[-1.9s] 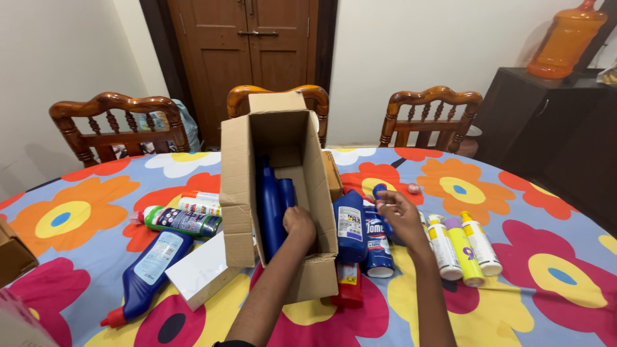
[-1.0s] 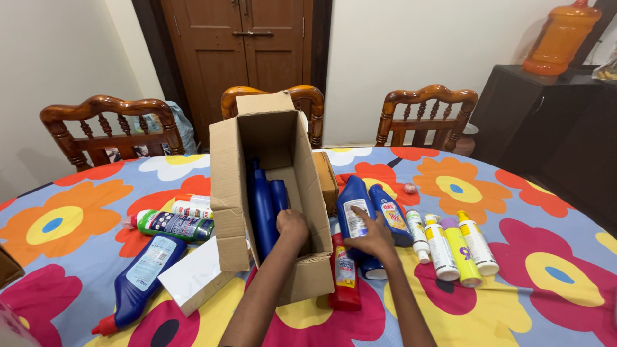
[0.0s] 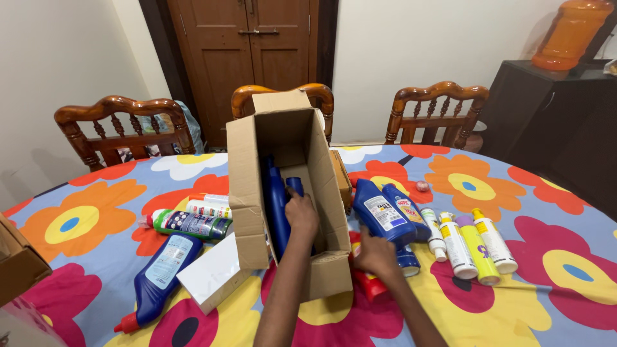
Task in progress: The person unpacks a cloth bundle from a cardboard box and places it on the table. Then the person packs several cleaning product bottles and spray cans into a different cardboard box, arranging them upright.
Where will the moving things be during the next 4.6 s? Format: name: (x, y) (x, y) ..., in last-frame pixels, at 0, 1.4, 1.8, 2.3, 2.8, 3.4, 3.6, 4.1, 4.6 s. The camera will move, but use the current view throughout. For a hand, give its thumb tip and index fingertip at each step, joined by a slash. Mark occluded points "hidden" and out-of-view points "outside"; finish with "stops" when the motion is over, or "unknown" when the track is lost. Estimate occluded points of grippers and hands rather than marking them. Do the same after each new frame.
red bottle with white cap: (364, 268) (313, 211) (310, 199) (318, 186) (310, 193) (309, 193) (308, 191) (314, 189) (314, 191)
slim dark blue bottle: (295, 190) (302, 236) (301, 233) (305, 227) (301, 227) (300, 225) (299, 224) (300, 221) (300, 219)
left hand: (305, 211)/(304, 198) (298, 190)/(298, 176) (308, 195)/(301, 187) (321, 183)/(319, 162) (308, 200)/(293, 173) (298, 192)/(294, 181) (307, 184)/(295, 173) (311, 189)/(311, 161) (309, 189)/(313, 162)
right hand: (354, 258)/(364, 222) (315, 229)/(324, 208) (318, 218)/(315, 190) (329, 218)/(317, 190) (316, 250)/(311, 192) (318, 228)/(309, 204) (312, 223)/(308, 192) (313, 222)/(311, 196) (317, 218)/(315, 192)

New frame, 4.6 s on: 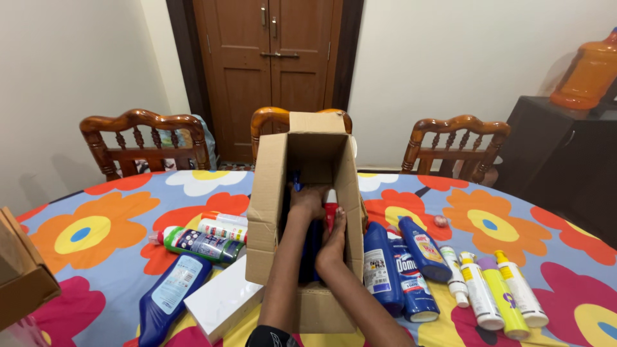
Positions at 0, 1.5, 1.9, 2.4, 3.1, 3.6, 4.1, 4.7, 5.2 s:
red bottle with white cap: (331, 218) (335, 221) (337, 230) stops
slim dark blue bottle: (313, 246) (323, 232) stops
small white spray bottle: (454, 276) (454, 276) (454, 276) (455, 274) (453, 270) (448, 269) (456, 282) (437, 286) (446, 287)
white and yellow pump bottle: (479, 293) (479, 293) (479, 293) (476, 293) (478, 299) (491, 284) (505, 282) (467, 299) (467, 299)
lime spray can with purple cap: (503, 299) (503, 299) (503, 299) (503, 299) (503, 299) (503, 299) (503, 299) (500, 277) (499, 291)
left hand: (324, 215)/(330, 186) (292, 216)/(277, 181) (390, 234)/(392, 203) (462, 303)/(462, 281) (457, 302)/(451, 275) (457, 308)/(449, 283) (449, 258)/(442, 246) (431, 254)/(431, 246) (464, 294)/(447, 274)
right hand: (332, 247)/(330, 219) (324, 269)/(329, 223) (404, 242)/(415, 220) (470, 301)/(478, 288) (469, 306)/(483, 304) (491, 291)/(484, 284) (504, 294)/(500, 280) (465, 291)/(484, 290) (487, 296)/(499, 300)

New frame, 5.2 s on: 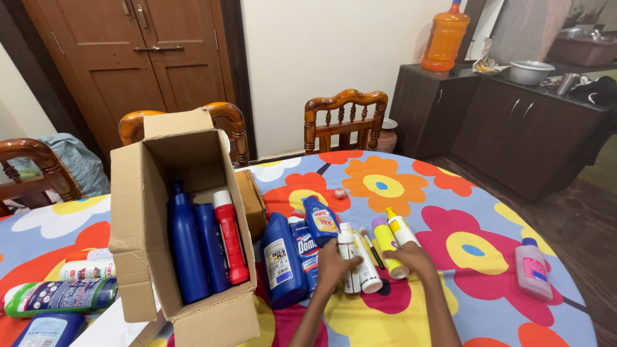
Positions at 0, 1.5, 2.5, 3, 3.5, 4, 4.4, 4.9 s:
small white spray bottle: (348, 256) (119, 268) (210, 256) (219, 255) (221, 246) (218, 257) (213, 261) hidden
lime spray can with purple cap: (389, 247) (174, 264) (162, 281) (168, 270) stops
white spray can with orange cap: (93, 254) (93, 254) (93, 254) (93, 254) (106, 244) outside outside (228, 260)
white bottle with red cap: (89, 271) (89, 271) (89, 271) (89, 271) (109, 257) (20, 252) outside (156, 289)
left hand: (361, 259)/(348, 244) (116, 265)/(110, 244) (159, 235)/(161, 225) (106, 258)/(109, 231) (152, 241)/(152, 232) (73, 237)/(42, 222) (24, 295)/outside (209, 290)/(263, 272)
right hand: (384, 253)/(396, 252) (182, 289)/(204, 265) (211, 287)/(215, 249) (222, 281)/(229, 240) (227, 280)/(235, 232) (224, 276)/(232, 237) (217, 260)/(220, 230) (234, 229)/(240, 213)

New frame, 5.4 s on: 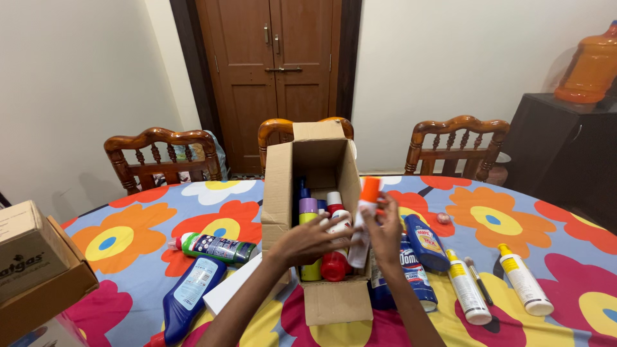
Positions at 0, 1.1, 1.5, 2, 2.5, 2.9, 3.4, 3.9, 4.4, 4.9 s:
lime spray can with purple cap: (308, 231) (308, 231) (305, 244) (302, 251) (303, 254) (301, 256) (301, 260) (301, 254) stops
white spray can with orange cap: (363, 222) (330, 232) (323, 235) (317, 241) (319, 241) (318, 242) stops
left hand: (328, 245)/(361, 240) (318, 216)/(336, 203) (301, 201)/(311, 180) (305, 210)/(305, 188) (308, 209)/(305, 190) (306, 213)/(305, 192) (313, 218)/(308, 191) (437, 262)/(433, 232) (447, 295)/(441, 285) (476, 294)/(446, 283)
right hand: (364, 206)/(380, 190) (329, 226)/(352, 194) (321, 228)/(337, 190) (321, 250)/(325, 211) (322, 264)/(325, 229) (326, 270)/(326, 237) (346, 247)/(348, 219) (446, 269)/(452, 252) (457, 294)/(467, 283) (477, 291)/(480, 292)

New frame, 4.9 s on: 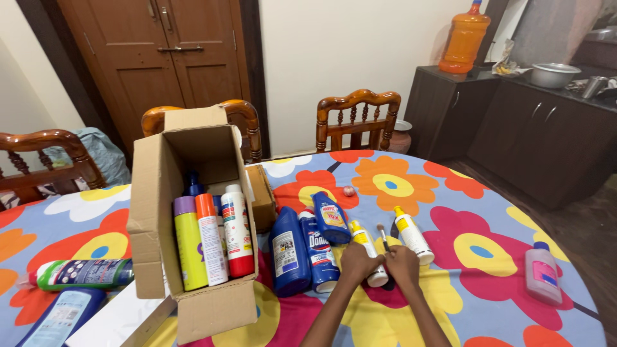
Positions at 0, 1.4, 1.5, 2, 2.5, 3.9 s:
open cardboard box: (202, 214) (202, 214) (202, 214) (202, 214) (202, 214) (215, 211)
white and yellow pump bottle: (367, 254) (188, 222) (182, 226) (192, 228) (216, 217) (217, 162)
makeup brush: (385, 241) (222, 225) (222, 236) (223, 240) hidden hidden
left hand: (384, 257)/(360, 251) (194, 224)/(194, 212) (187, 227)/(190, 214) (198, 237)/(195, 216) (227, 241)/(207, 207) (177, 240)/(173, 206)
right hand: (386, 253)/(389, 254) (223, 232)/(226, 203) (225, 234)/(224, 206) (232, 233)/(227, 223) (216, 220)/(224, 199) (222, 171)/(215, 153)

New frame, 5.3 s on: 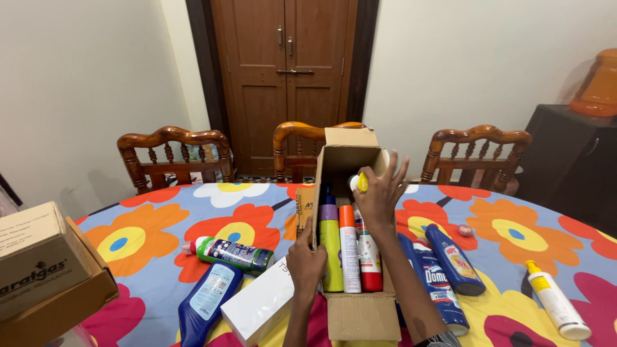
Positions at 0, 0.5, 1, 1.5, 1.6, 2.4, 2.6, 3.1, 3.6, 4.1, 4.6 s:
open cardboard box: (351, 227) (351, 232) (339, 283) (353, 293) (351, 290) (347, 276) (347, 274) (347, 278) (343, 278) (343, 280) (339, 291)
white and yellow pump bottle: (359, 186) (369, 195) (375, 249) (363, 260) (358, 262) (358, 251) (358, 250) (357, 247) (357, 247) (352, 245) (353, 261)
left hand: (319, 248)/(308, 215) (311, 246)/(309, 214) (291, 291)/(301, 250) (311, 292)/(306, 266) (314, 271)/(308, 259) (320, 250)/(317, 217) (320, 250)/(317, 217) (317, 247)/(315, 216) (314, 247)/(314, 217) (311, 243)/(291, 215) (361, 240)/(360, 211)
right hand: (358, 188)/(366, 168) (383, 181)/(380, 174) (385, 223)/(386, 216) (365, 240)/(377, 232) (364, 250)/(370, 231) (360, 226)/(354, 221) (361, 226)/(354, 224) (363, 235)/(357, 218) (366, 228)/(363, 215) (390, 220)/(390, 213) (491, 262)/(501, 252)

